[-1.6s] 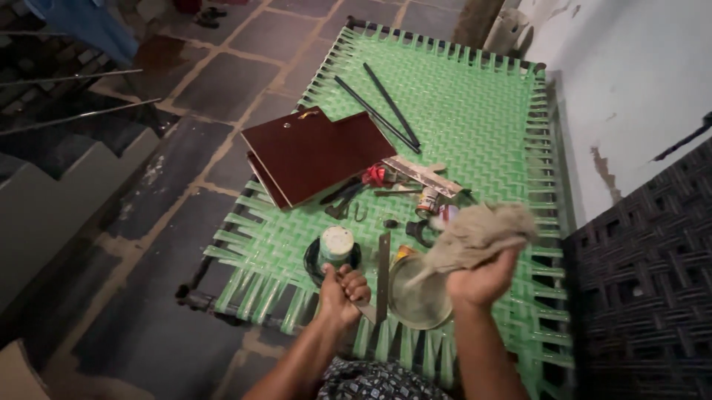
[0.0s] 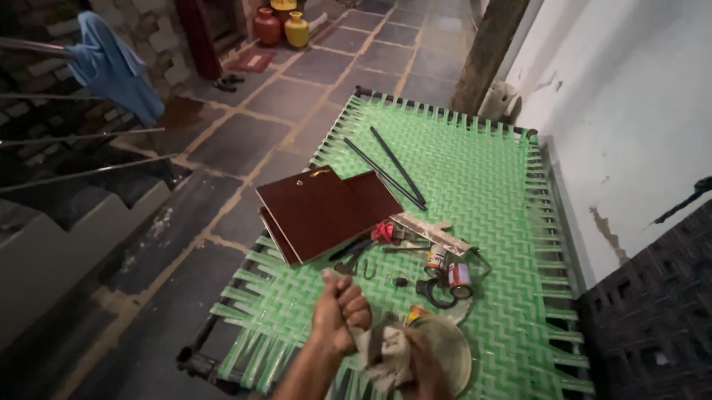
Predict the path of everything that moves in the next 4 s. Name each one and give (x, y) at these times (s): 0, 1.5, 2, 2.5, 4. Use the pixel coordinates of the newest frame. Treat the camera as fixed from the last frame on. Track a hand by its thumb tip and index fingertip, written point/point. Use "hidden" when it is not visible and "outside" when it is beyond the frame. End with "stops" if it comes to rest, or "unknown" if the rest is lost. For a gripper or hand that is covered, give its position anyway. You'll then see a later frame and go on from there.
beige cloth rag: (385, 356) (430, 308) (391, 349) (408, 309) (499, 369)
L-shaped metal bracket: (358, 322) (347, 354) (423, 394) (410, 270) (380, 349)
left hand: (327, 269)/(341, 288) (321, 292)/(366, 274) (403, 273)/(433, 259) (430, 354)/(426, 357) (376, 334)/(382, 353)
right hand: outside/(401, 390) (439, 304)/(437, 296) (400, 344)/(400, 314) (400, 317)/(398, 302) (502, 372)/(498, 361)

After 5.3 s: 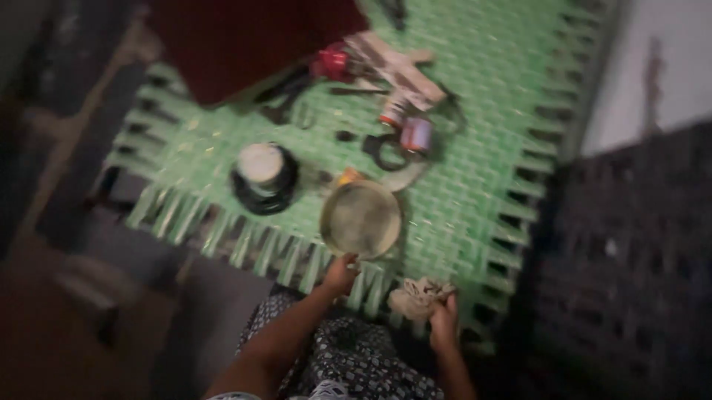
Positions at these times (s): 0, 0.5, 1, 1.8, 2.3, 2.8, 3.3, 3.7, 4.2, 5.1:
beige cloth rag: (417, 298) (365, 242) (343, 204) (435, 176) (436, 173) (388, 213) (392, 236) (345, 182) (346, 223) (387, 203)
L-shaped metal bracket: (373, 264) (351, 240) (327, 211) hidden hidden hidden hidden hidden hidden hidden
L-shaped metal bracket: (461, 120) (461, 120) (461, 120) (461, 120) (461, 128) (415, 144) (332, 167) (310, 207) (334, 191) (379, 254)
left hand: (359, 271)/(356, 254) (306, 242)/(304, 234) (311, 202)/(319, 203) (383, 180)/(387, 175) (374, 192)/(380, 186) (403, 176)/(407, 190) (335, 153)/(345, 158) (305, 155)/(316, 156) (336, 168)/(343, 168) (363, 163)/(401, 168)
right hand: (431, 301)/(439, 281) (382, 242)/(378, 241) (346, 205)/(353, 193) (433, 165)/(449, 152) (435, 165)/(436, 161) (393, 208)/(394, 202) (393, 235)/(405, 212) (356, 206)/(362, 164) (365, 262)/(343, 243) (385, 228)/(395, 199)

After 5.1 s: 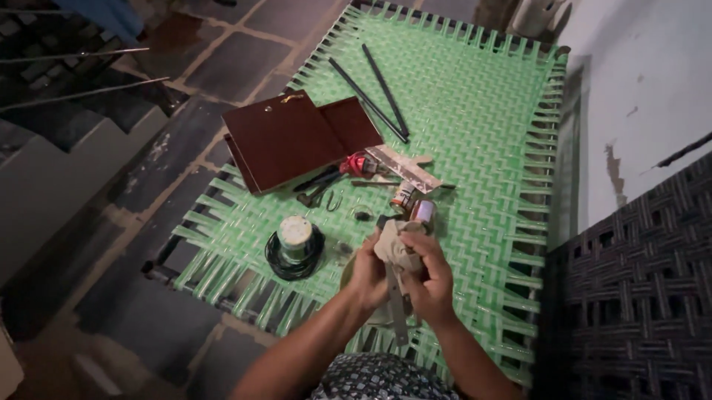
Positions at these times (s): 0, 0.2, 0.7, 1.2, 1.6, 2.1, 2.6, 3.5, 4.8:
beige cloth rag: (398, 244) (396, 244) (414, 287) (378, 263) (380, 302) (409, 295) (411, 263) (392, 262) (446, 247)
L-shaped metal bracket: (396, 300) (396, 303) (355, 241) (344, 213) (356, 230) (409, 239) (387, 274) hidden (383, 262)
left hand: (375, 227)/(406, 227) (368, 233)/(402, 230) (317, 194)/(332, 199) (347, 217)/(372, 216) (336, 206)/(360, 205) (374, 246)/(411, 265) (384, 295)/(381, 278) (375, 266)/(375, 304) (360, 287)/(362, 280)
right hand: (399, 266)/(404, 239) (402, 263)/(407, 239) (425, 296)/(418, 277) (381, 286)/(382, 279) (398, 309)/(392, 303) (405, 322)/(407, 307) (419, 263)/(411, 260) (379, 283)/(386, 284) (454, 251)/(474, 215)

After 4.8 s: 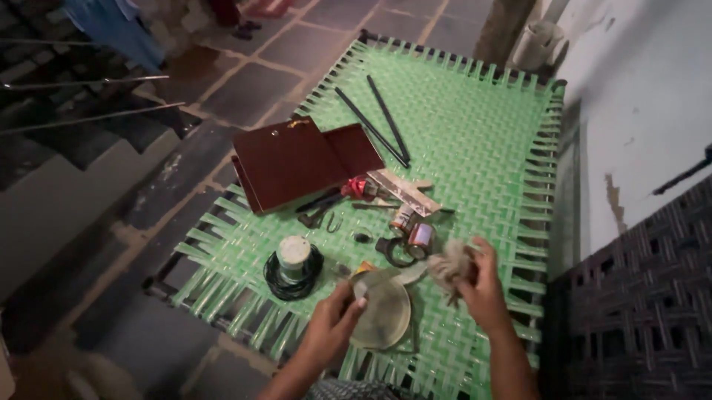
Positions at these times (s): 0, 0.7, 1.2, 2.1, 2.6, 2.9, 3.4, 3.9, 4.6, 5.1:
beige cloth rag: (452, 269) (473, 244) (426, 285) (397, 300) (456, 281) (370, 249) (395, 275) (388, 277) (366, 291) (369, 308)
L-shaped metal bracket: (387, 278) (361, 293) (383, 295) (380, 320) (355, 248) (365, 255) (381, 267) (380, 262) (396, 254) (387, 260)
left hand: (364, 301)/(366, 295) (351, 308)/(347, 311) (377, 302)/(384, 301) (383, 319)/(383, 319) (328, 261)/(331, 278) (370, 271)/(367, 278) (364, 286)/(368, 291) (365, 289)/(357, 278) (363, 309)/(331, 260) (329, 312)/(325, 274)
right hand: (459, 273)/(480, 238) (528, 258)/(512, 240) (423, 297)/(423, 271) (392, 311)/(393, 296) (464, 280)/(466, 266) (377, 276)/(386, 243) (405, 260)/(407, 247) (411, 282)/(399, 277) (390, 280)/(384, 287) (391, 281)/(385, 286)

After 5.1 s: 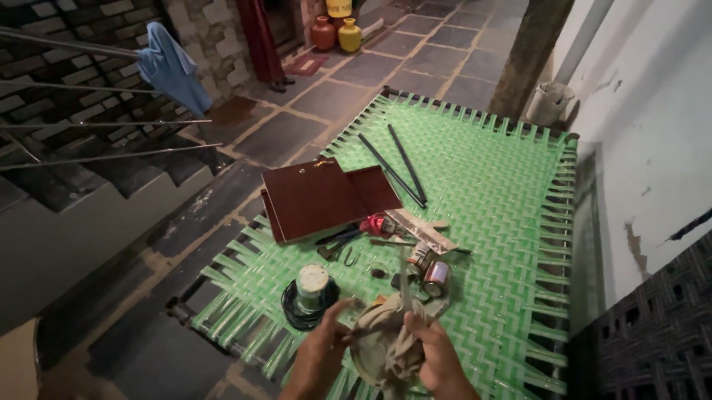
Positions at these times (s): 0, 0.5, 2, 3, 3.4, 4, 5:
beige cloth rag: (387, 339) (381, 333) (439, 362) (340, 367) (373, 352) (332, 356) (392, 367)
L-shaped metal bracket: (406, 291) (395, 288) (346, 377) (341, 378) (339, 378) hidden (378, 321)
left hand: (347, 341)/(346, 302) (357, 358)/(346, 329) (335, 380)/(337, 378) (335, 393)/(335, 391) (331, 392)/outside (309, 386)/(315, 384) (352, 338)/(357, 337)
right hand: (410, 312)/(403, 318) (415, 322)/(388, 313) (424, 379)/(439, 352) (350, 382)/(348, 355) (379, 367)/(387, 343) (324, 394)/(331, 360) (429, 371)/(411, 361)

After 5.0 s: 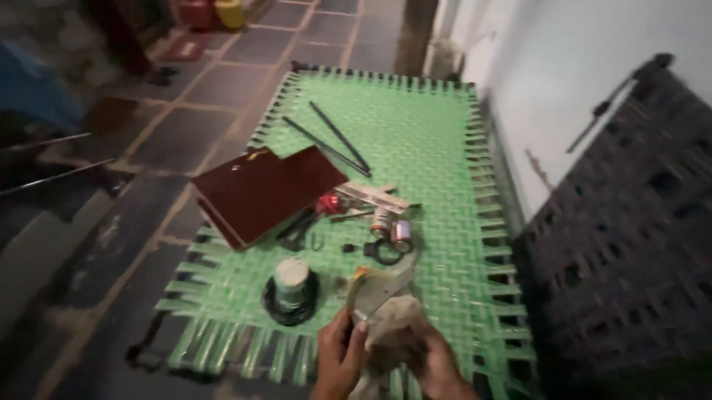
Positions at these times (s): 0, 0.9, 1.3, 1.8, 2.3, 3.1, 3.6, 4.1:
beige cloth rag: (392, 331) (473, 262) (340, 308) (417, 306) (382, 294) (398, 306) (537, 305) (471, 359)
L-shaped metal bracket: (380, 296) (355, 273) (368, 268) (322, 291) (368, 300) (362, 299) (360, 299) (374, 364)
left hand: (363, 320)/(365, 317) (337, 315)/(342, 318) (313, 300)/(318, 265) (299, 279)/(324, 264) (340, 272)/(374, 258) (382, 300)/(401, 317) (342, 311)/(352, 328) (356, 333)/(363, 342)
right hand: (424, 323)/(406, 320) (506, 266)/(490, 248) (345, 344)/(331, 308) (423, 327)/(417, 300) (387, 319)/(368, 304) (405, 312)/(409, 285) (549, 288)/(560, 279) (465, 350)/(469, 331)

